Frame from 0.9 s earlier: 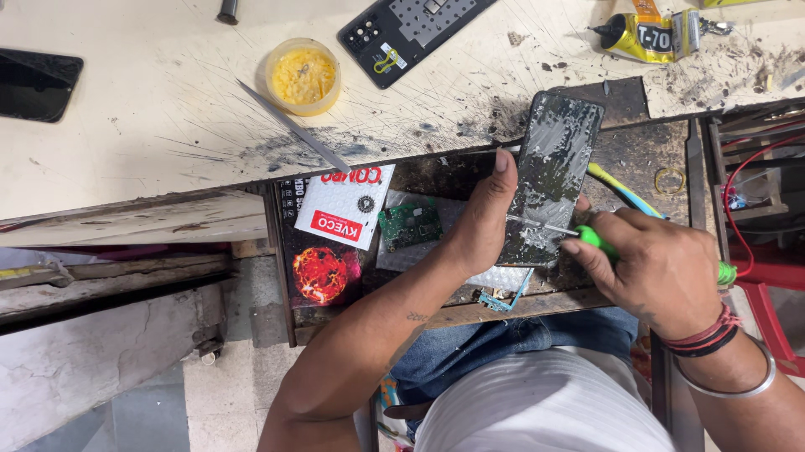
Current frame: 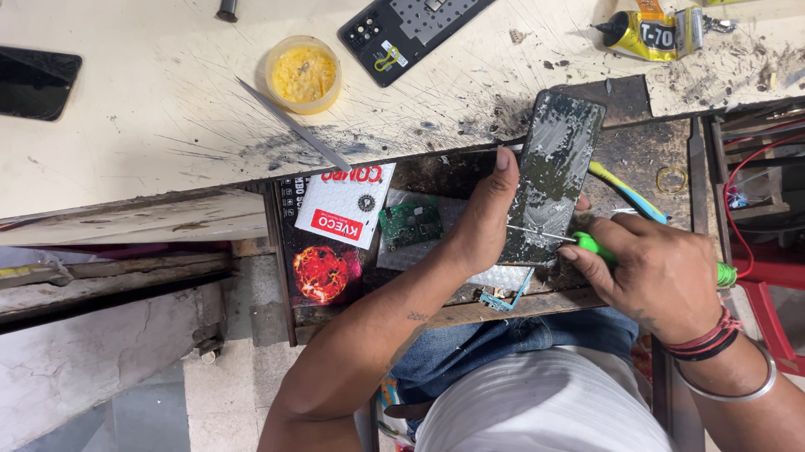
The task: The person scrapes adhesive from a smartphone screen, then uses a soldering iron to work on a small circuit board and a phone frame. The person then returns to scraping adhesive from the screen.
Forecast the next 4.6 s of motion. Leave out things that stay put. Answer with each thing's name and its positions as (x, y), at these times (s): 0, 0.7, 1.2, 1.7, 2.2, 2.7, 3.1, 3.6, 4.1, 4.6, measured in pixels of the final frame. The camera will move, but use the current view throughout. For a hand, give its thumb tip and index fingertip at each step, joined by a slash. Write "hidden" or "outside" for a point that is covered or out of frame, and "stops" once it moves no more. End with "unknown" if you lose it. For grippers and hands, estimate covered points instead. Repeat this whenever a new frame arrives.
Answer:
green-handled screwdriver: (616, 252) (621, 239) (618, 240) (621, 235) (618, 235) (615, 239) (624, 233) (620, 238) (617, 242) (622, 237)
right hand: (562, 253)/(591, 240) (572, 232)/(609, 237) (570, 231)/(608, 238) (573, 228)/(608, 236) (571, 227)/(605, 228) (568, 229)/(602, 233) (576, 225)/(609, 231) (572, 229)/(608, 240) stops

